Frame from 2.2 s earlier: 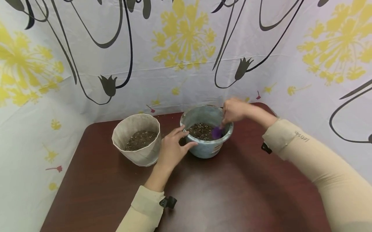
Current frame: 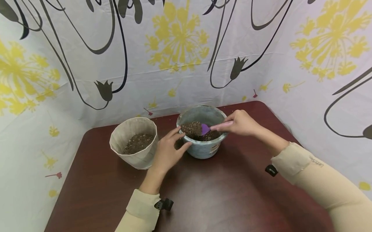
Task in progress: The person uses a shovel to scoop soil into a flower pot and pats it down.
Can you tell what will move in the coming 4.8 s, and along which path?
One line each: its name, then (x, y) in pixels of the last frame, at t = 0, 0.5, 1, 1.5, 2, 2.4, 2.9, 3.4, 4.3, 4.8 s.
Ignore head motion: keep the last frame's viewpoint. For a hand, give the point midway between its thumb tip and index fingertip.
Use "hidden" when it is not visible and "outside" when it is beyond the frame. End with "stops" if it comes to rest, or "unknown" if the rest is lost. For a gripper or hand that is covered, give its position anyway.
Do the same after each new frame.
purple trowel with pink handle: (209, 129) (215, 125) (217, 125) (217, 125) (216, 122) (211, 119) (200, 119) (183, 120) (154, 127) (152, 128)
left hand: (192, 138) (191, 138) (189, 136) (189, 135) (181, 134) (168, 133) (154, 136) (138, 140) (124, 149) (124, 150)
right hand: (224, 130) (230, 128) (231, 128) (231, 127) (230, 124) (225, 121) (215, 120) (198, 120) (171, 127) (166, 130)

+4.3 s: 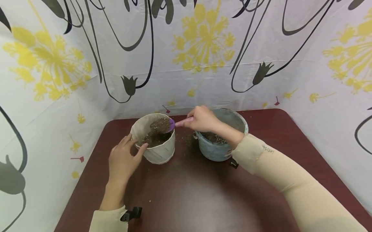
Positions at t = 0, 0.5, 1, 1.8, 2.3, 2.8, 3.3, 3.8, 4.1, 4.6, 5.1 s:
purple trowel with pink handle: (175, 124) (172, 126) (174, 125) (206, 116) (231, 123) (232, 128) (224, 133) (231, 130) (238, 119) (234, 127) (232, 135)
left hand: (145, 143) (145, 144) (145, 143) (164, 133) (193, 133) (205, 137) (208, 139) (208, 139) (208, 137) stops
right hand: (191, 126) (186, 129) (188, 128) (219, 117) (245, 126) (246, 131) (236, 134) (244, 130) (246, 121) (243, 128) (243, 135)

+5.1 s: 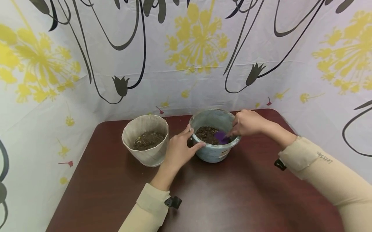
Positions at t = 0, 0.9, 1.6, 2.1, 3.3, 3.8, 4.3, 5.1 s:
purple trowel with pink handle: (227, 135) (219, 136) (221, 135) (224, 132) (228, 127) (228, 126) (223, 124) (211, 125)
left hand: (203, 136) (203, 136) (203, 136) (203, 137) (200, 137) (189, 133) (178, 134) (165, 136)
right hand: (238, 135) (227, 132) (232, 131) (235, 130) (240, 126) (240, 124) (235, 123) (223, 123)

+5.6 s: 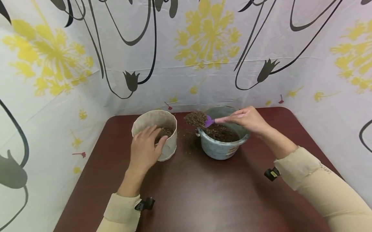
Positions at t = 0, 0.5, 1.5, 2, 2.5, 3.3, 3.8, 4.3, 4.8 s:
purple trowel with pink handle: (213, 121) (205, 121) (178, 119) (172, 117) (176, 114) (205, 112) (217, 113) (229, 116) (234, 122)
left hand: (167, 133) (160, 134) (148, 137) (147, 137) (147, 137) (164, 131) (176, 128) (192, 126) (207, 129)
right hand: (226, 118) (217, 118) (188, 118) (184, 121) (189, 117) (216, 114) (230, 115) (240, 117) (246, 122)

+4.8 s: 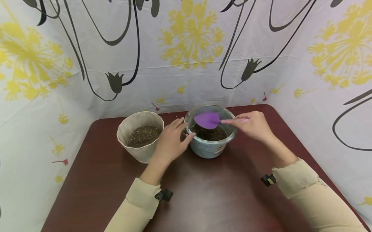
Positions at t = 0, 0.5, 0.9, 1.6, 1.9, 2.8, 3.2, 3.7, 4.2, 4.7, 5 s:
purple trowel with pink handle: (220, 121) (213, 129) (222, 127) (219, 124) (222, 121) (218, 132) (214, 133) (216, 131) (221, 125) stops
right hand: (231, 120) (222, 130) (234, 129) (228, 123) (231, 124) (227, 133) (223, 129) (226, 127) (231, 124) (235, 124) (235, 125)

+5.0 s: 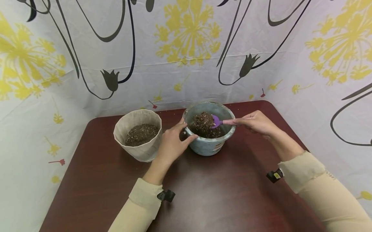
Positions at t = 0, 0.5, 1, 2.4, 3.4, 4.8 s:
purple trowel with pink handle: (221, 122) (222, 122) (223, 117) (193, 115) (157, 121) (198, 108)
right hand: (234, 122) (234, 121) (235, 117) (205, 114) (171, 123) (213, 109)

